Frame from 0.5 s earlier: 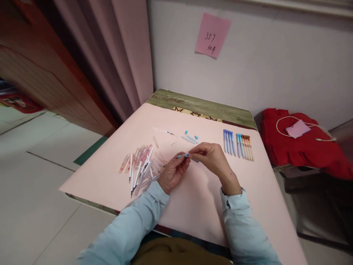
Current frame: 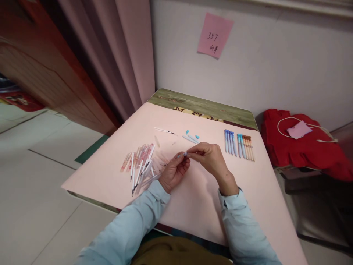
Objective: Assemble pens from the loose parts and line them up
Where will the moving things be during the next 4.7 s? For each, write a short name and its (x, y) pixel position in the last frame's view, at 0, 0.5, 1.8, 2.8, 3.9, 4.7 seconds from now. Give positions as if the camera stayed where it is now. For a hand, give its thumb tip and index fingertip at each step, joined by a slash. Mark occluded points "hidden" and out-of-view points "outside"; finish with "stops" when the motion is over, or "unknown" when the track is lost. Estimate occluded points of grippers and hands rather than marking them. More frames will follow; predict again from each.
blue pen upper barrel: (182, 155) (191, 157) (188, 168) (182, 156) (183, 158) (182, 159)
left hand: (184, 156)/(184, 154) (186, 159)/(187, 157) (188, 168)/(189, 167) (179, 157)/(181, 153) (182, 158)/(184, 155) (183, 159)/(183, 157)
right hand: (189, 153)/(187, 154) (193, 151)/(193, 148) (189, 148)/(188, 148) (191, 151)/(190, 149) (197, 147)/(197, 147) (191, 163)/(190, 156)

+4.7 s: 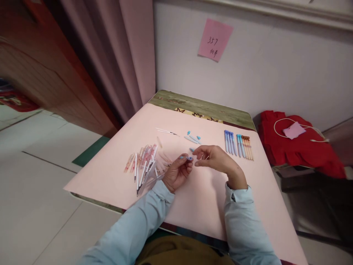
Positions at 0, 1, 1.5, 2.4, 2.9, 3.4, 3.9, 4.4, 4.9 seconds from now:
blue pen upper barrel: (186, 158) (184, 149) (179, 150) stops
pale blue pen lower barrel: (190, 140) (190, 140) (190, 140) (190, 140) (190, 140) (190, 150) (189, 153) (189, 154) (190, 157)
white ink refill: (168, 131) (168, 131) (168, 131) (186, 138) (195, 142) (200, 142) (211, 142) (200, 146) (195, 155)
left hand: (187, 159)/(187, 156) (197, 178)/(201, 177) (195, 199)/(200, 202) (197, 193)/(202, 198) (196, 164)/(198, 167) (192, 157)/(192, 152) (185, 157)/(186, 154) (186, 156)/(186, 154) (187, 157)/(188, 158)
right hand: (195, 162)/(194, 155) (191, 149)/(190, 148) (185, 149)/(185, 148) (187, 125)/(186, 125) (196, 141)/(193, 140) (195, 155)/(195, 156) (211, 136)/(202, 144) (196, 145)/(193, 150) (190, 159)/(189, 152)

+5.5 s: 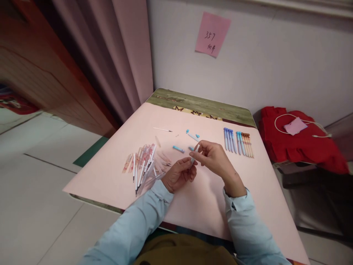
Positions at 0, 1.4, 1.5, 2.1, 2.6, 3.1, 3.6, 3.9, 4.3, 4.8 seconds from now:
blue pen upper barrel: (178, 149) (193, 150) (194, 151) (190, 157) (188, 161) (187, 161) (181, 157) stops
pale blue pen lower barrel: (192, 159) (188, 159) (186, 157) (191, 159) (193, 161) (198, 158) (202, 167) stops
white ink refill: (196, 149) (185, 152) (183, 150) (189, 149) (193, 151) (198, 151) (190, 161) (190, 162) (190, 162) hidden
left hand: (191, 160)/(195, 164) (190, 161)/(193, 159) (190, 159)/(192, 155) (190, 155)/(189, 149) (187, 153)/(197, 151) (187, 154)/(197, 150) (180, 152)/(190, 147) stops
right hand: (190, 153)/(197, 157) (198, 152)/(198, 155) (197, 158)/(197, 159) (196, 161)/(197, 163) (197, 162)/(196, 160) (198, 162)/(197, 161) (203, 169)/(200, 168) stops

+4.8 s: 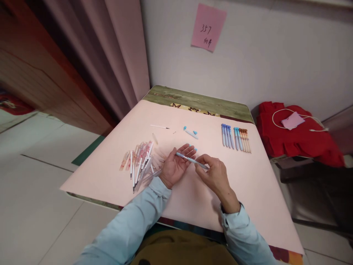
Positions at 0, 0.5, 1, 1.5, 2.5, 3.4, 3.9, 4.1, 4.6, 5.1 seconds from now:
blue pen upper barrel: (180, 155) (175, 151) (175, 152) (175, 151) (176, 151) (176, 149) (178, 149) stops
pale blue pen lower barrel: (199, 164) (195, 160) (189, 157) (194, 159) (189, 159) (188, 161) (185, 161) (186, 159) (190, 162) (187, 159)
left hand: (178, 148)/(188, 145) (181, 149)/(190, 148) (182, 149)/(192, 150) (183, 149)/(193, 150) (185, 151)/(197, 153) (184, 151)/(192, 158) (184, 150)/(193, 156) (179, 148)/(193, 152) (184, 151)/(184, 152) (183, 152)/(186, 154)
right hand: (199, 165)/(197, 165) (195, 161)/(192, 159) (195, 160)/(191, 158) (192, 160)/(193, 161) (195, 159)/(193, 165) (191, 158)/(188, 170) (185, 165)/(184, 167) (185, 166)/(184, 166) (188, 162)/(190, 163) (189, 162)/(186, 166)

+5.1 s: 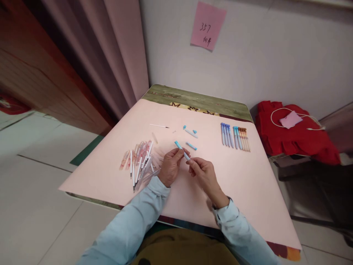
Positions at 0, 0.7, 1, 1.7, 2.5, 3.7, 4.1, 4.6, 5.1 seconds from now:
blue pen upper barrel: (179, 146) (181, 153) (179, 148) (188, 152) (190, 151) (195, 149) (187, 144) (198, 138) (239, 124)
pale blue pen lower barrel: (188, 158) (188, 159) (185, 159) (187, 169) hidden (196, 174) (195, 165) (204, 151) (241, 132)
small blue pen cap: (195, 132) (195, 132) (195, 132) (195, 132) (200, 136) (195, 141) (185, 136) (197, 131) (240, 118)
left hand: (184, 150)/(187, 152) (188, 156)/(185, 150) (185, 153)/(185, 155) (189, 156)/(189, 155) (190, 156)/(190, 154) (195, 157)/(196, 156) (191, 150)/(190, 150) (198, 149)/(196, 147) (194, 171)/(195, 172)
right hand: (189, 160)/(186, 165) (188, 161)/(186, 158) (186, 164)/(184, 163) (202, 142)/(202, 144) (201, 135)/(201, 133) (205, 143)/(200, 141) (190, 164)/(190, 166) (201, 158)/(201, 160) (238, 138)/(237, 141)

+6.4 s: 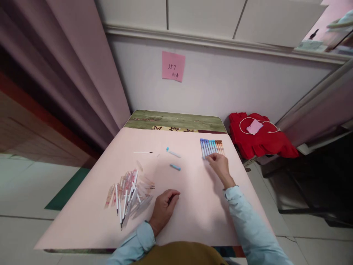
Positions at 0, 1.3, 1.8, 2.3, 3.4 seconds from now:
brown and beige pen: (223, 148) (223, 148) (223, 148) (225, 151) (172, 182)
left hand: (177, 196)/(179, 196) (177, 197)/(180, 197) (178, 197)/(180, 196) (178, 197)/(180, 196) (168, 176)/(172, 174)
right hand: (208, 157)/(208, 160) (181, 155)/(180, 154) (202, 154)/(206, 155) (226, 152)/(228, 153) (179, 189)/(179, 193)

